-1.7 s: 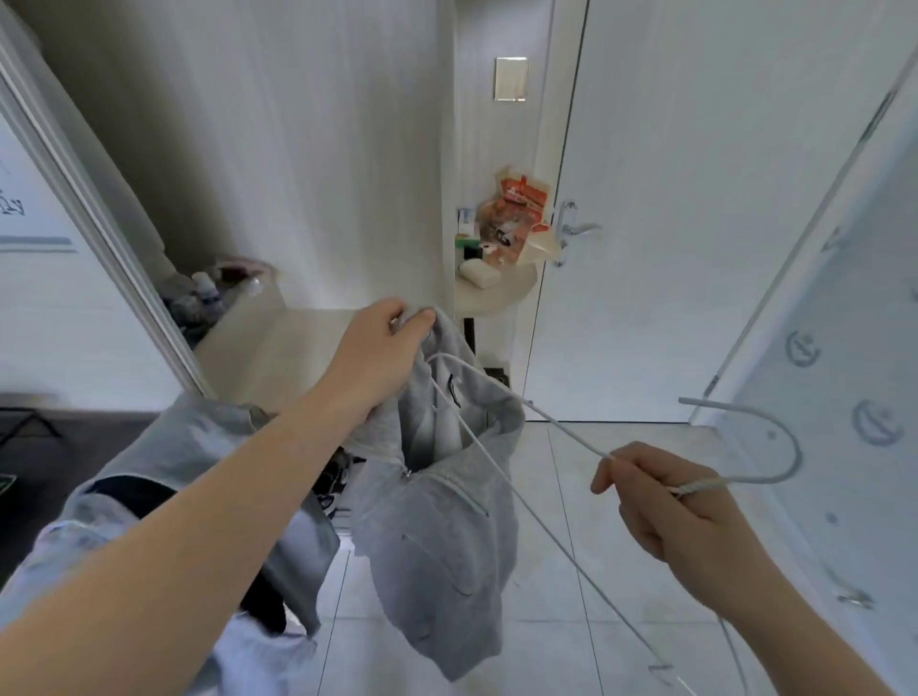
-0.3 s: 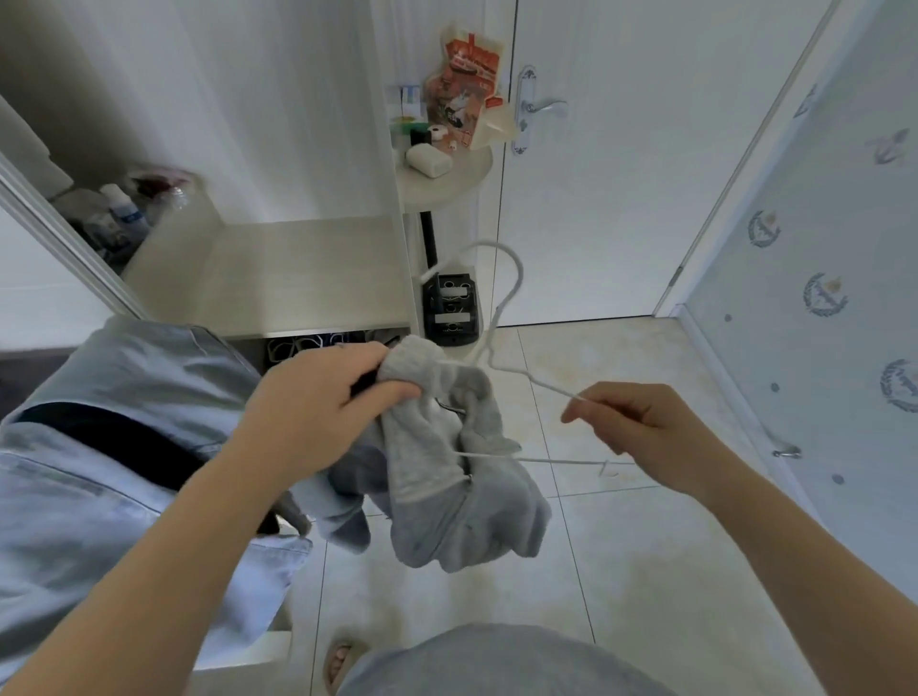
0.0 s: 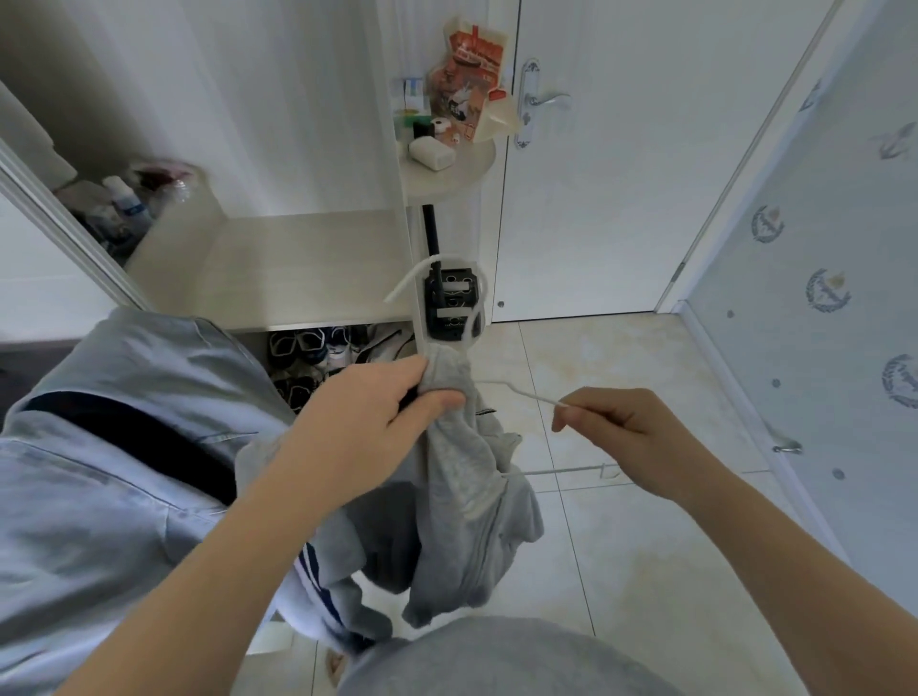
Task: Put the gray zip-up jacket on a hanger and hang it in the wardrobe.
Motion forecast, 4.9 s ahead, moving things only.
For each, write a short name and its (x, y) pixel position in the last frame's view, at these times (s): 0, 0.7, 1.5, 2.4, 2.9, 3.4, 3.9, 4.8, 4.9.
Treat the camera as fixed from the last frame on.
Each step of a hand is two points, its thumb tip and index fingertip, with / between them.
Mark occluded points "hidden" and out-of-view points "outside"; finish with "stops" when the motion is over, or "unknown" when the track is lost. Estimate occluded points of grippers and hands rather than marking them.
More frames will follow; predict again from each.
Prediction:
gray zip-up jacket: (452, 502) (445, 505) (447, 517) (462, 507) (515, 489) (508, 465) (491, 471) (490, 484) (480, 480)
white wire hanger: (488, 385) (425, 340) (433, 365) (472, 366) (505, 337) (504, 374) (491, 377) (471, 363) (458, 358)
left hand: (456, 388)/(431, 406) (412, 359)/(415, 371) (430, 379)/(427, 390) (464, 404)/(448, 434) (482, 399)/(439, 387) (382, 302)/(382, 317) (425, 333)/(434, 335) (423, 364)/(415, 370) (402, 363)/(393, 369)
right hand: (559, 408)/(558, 434) (462, 463)/(453, 422) (518, 485)/(527, 466) (475, 390)/(484, 389) (469, 351)/(492, 370) (513, 373)/(518, 407) (489, 376)/(510, 401) (497, 375)/(499, 372) (530, 386)/(526, 375)

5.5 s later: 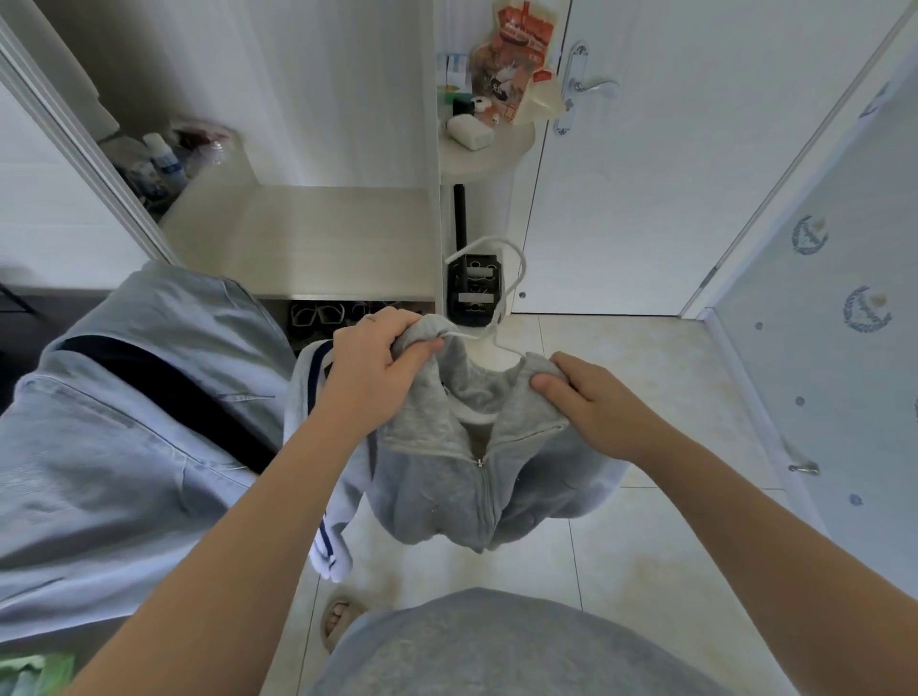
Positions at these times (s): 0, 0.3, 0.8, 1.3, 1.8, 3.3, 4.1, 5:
gray zip-up jacket: (473, 459) (494, 457) (501, 454) (500, 465) (531, 479) (480, 412) (251, 202) outside
white wire hanger: (492, 333) (486, 328) (532, 339) (539, 367) (553, 359) (453, 265) outside outside
left hand: (436, 337)/(436, 336) (388, 326)/(357, 303) (401, 312)/(417, 301) (434, 307)/(449, 296) (469, 345)/(485, 335) (410, 327)/(404, 305) (249, 154)/(268, 162) outside
right hand: (533, 378)/(561, 400) (548, 365)/(573, 400) (557, 402)/(538, 380) (529, 360)/(533, 399) (528, 352)/(543, 390) (505, 336)/(488, 348) (244, 49)/(257, 47) outside

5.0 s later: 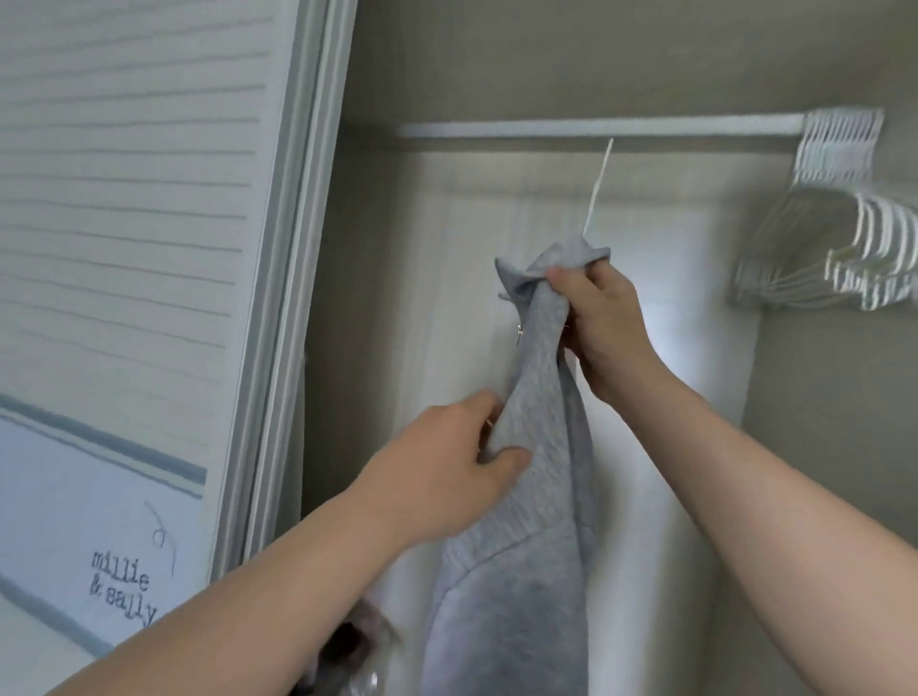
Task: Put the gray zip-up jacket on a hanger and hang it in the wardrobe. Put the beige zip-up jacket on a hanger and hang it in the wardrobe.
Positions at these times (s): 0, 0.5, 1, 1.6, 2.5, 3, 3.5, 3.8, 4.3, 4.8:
gray zip-up jacket: (528, 495) (524, 349) (516, 353) (553, 368) (402, 350) (343, 350) (365, 373) (383, 377) (383, 377) hidden
white wire hanger: (585, 232) (582, 145) (581, 174) (592, 173) (432, 177) (370, 182) (367, 182) (367, 182) hidden hidden
left hand: (533, 449)/(502, 448) (498, 302)/(492, 299) (517, 284)/(495, 277) (534, 349)/(523, 326) (379, 331)/(391, 318) (331, 322)/(329, 302) (357, 353)/(354, 325) (364, 494)/(338, 441) unknown
right hand: (543, 268)/(539, 273) (543, 174)/(546, 185) (549, 185)/(552, 208) (552, 219)/(566, 206) (428, 227)/(423, 219) (353, 223)/(352, 205) (368, 285)/(365, 260) (366, 398)/(361, 356) outside unknown

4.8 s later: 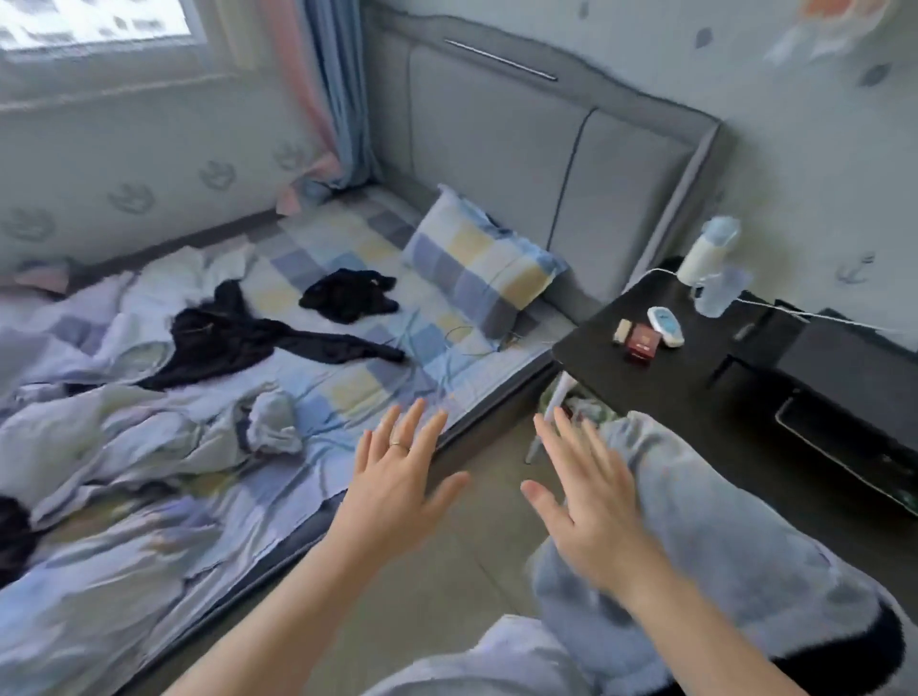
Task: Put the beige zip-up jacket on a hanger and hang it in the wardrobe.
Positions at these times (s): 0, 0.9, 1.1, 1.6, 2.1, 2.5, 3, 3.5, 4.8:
beige zip-up jacket: (129, 445) (129, 445) (129, 445) (129, 445) (122, 449) (167, 460) (175, 459) (196, 489) (230, 303)
left hand: (469, 476)/(443, 405) (120, 379)/(87, 371) (103, 382)/(76, 375) (48, 420)/(40, 413) (85, 423)/(87, 409) (129, 472)/(150, 461) (131, 422)/(128, 419) (137, 479)/(150, 470) (166, 340)/(181, 347)
right hand: (530, 482)/(532, 415) (198, 345)/(187, 313) (168, 336)/(166, 312) (114, 394)/(124, 375) (139, 419)/(134, 388) (174, 441)/(167, 443) (197, 423)/(207, 424) (184, 455)/(193, 449) (218, 200)/(220, 215)

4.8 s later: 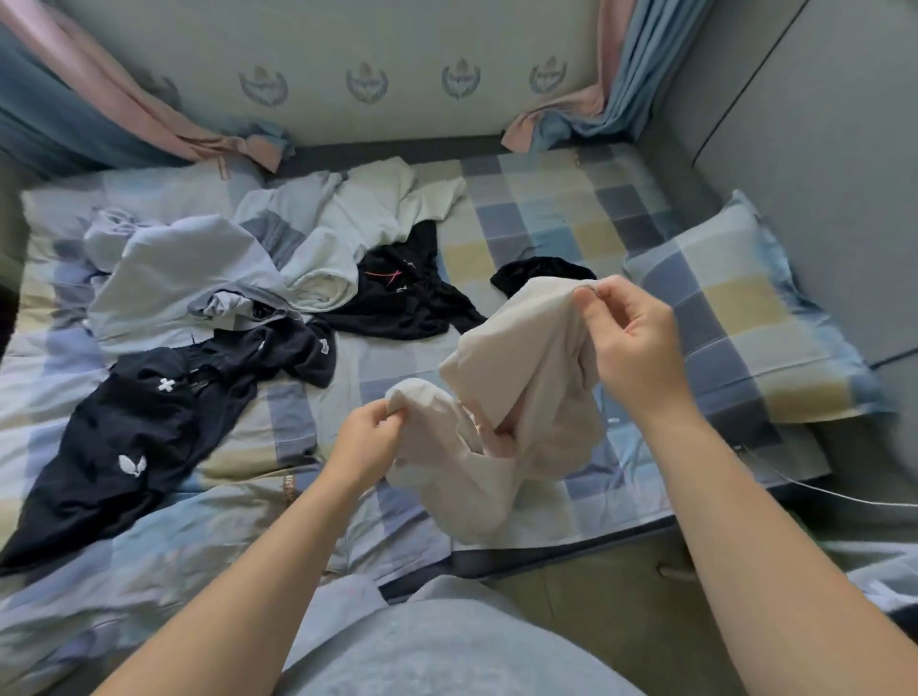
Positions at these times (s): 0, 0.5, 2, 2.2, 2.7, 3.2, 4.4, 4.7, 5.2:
beige zip-up jacket: (502, 409) (312, 448) (125, 450) (167, 439) (204, 491) (174, 458) (189, 470) (159, 475) (177, 453)
left hand: (399, 409)/(410, 420) (226, 323)/(296, 352) (11, 211)/outside outside (167, 366)/(180, 298) (18, 263)/(13, 303) (144, 321)/(125, 366) (90, 283)/(131, 298) outside/(69, 224)
right hand: (583, 290)/(573, 316) (339, 218)/(322, 258) (93, 326)/(149, 292) (211, 391)/(242, 371) (237, 368)/(273, 371) (258, 399)/(278, 391) (250, 232)/(259, 242) (252, 283)/(257, 274) (262, 376)/(270, 400)

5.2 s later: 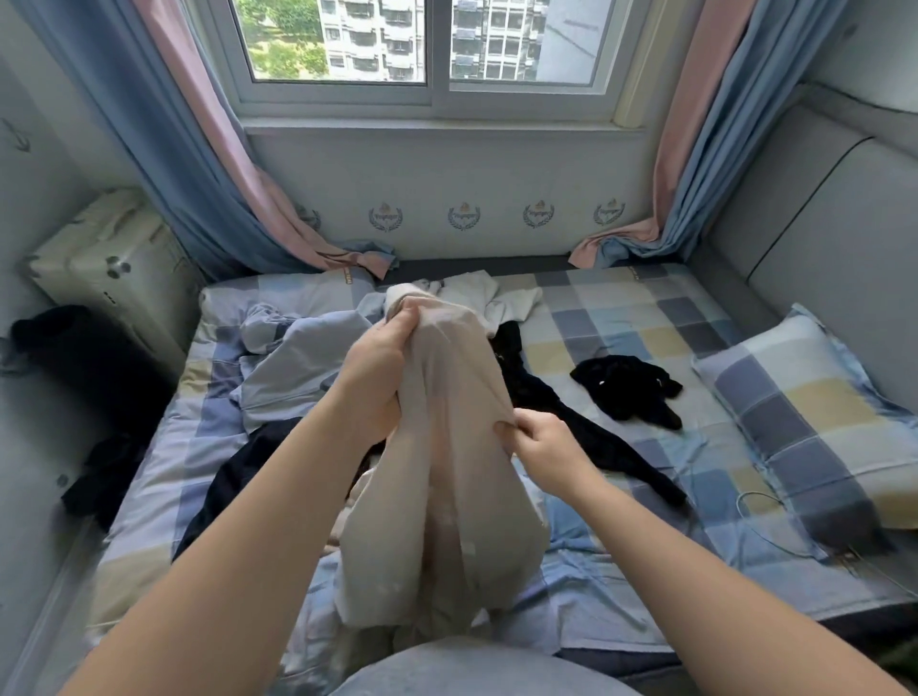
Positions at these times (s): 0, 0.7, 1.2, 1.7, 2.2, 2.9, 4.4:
beige zip-up jacket: (442, 481) (540, 487) (445, 493) (417, 488) (503, 489) (467, 488) (462, 450)
left hand: (415, 300)/(434, 309) (494, 441)/(486, 453) (424, 340)/(425, 369) (426, 318)/(434, 344) (455, 397)/(460, 401) (451, 431)/(461, 438) (454, 407)/(468, 397)
right hand: (499, 425)/(501, 445) (560, 284)/(546, 316) (498, 392)/(498, 392) (452, 454)/(451, 473) (572, 377)/(595, 401) (525, 350)/(522, 336) (530, 329)/(507, 333)

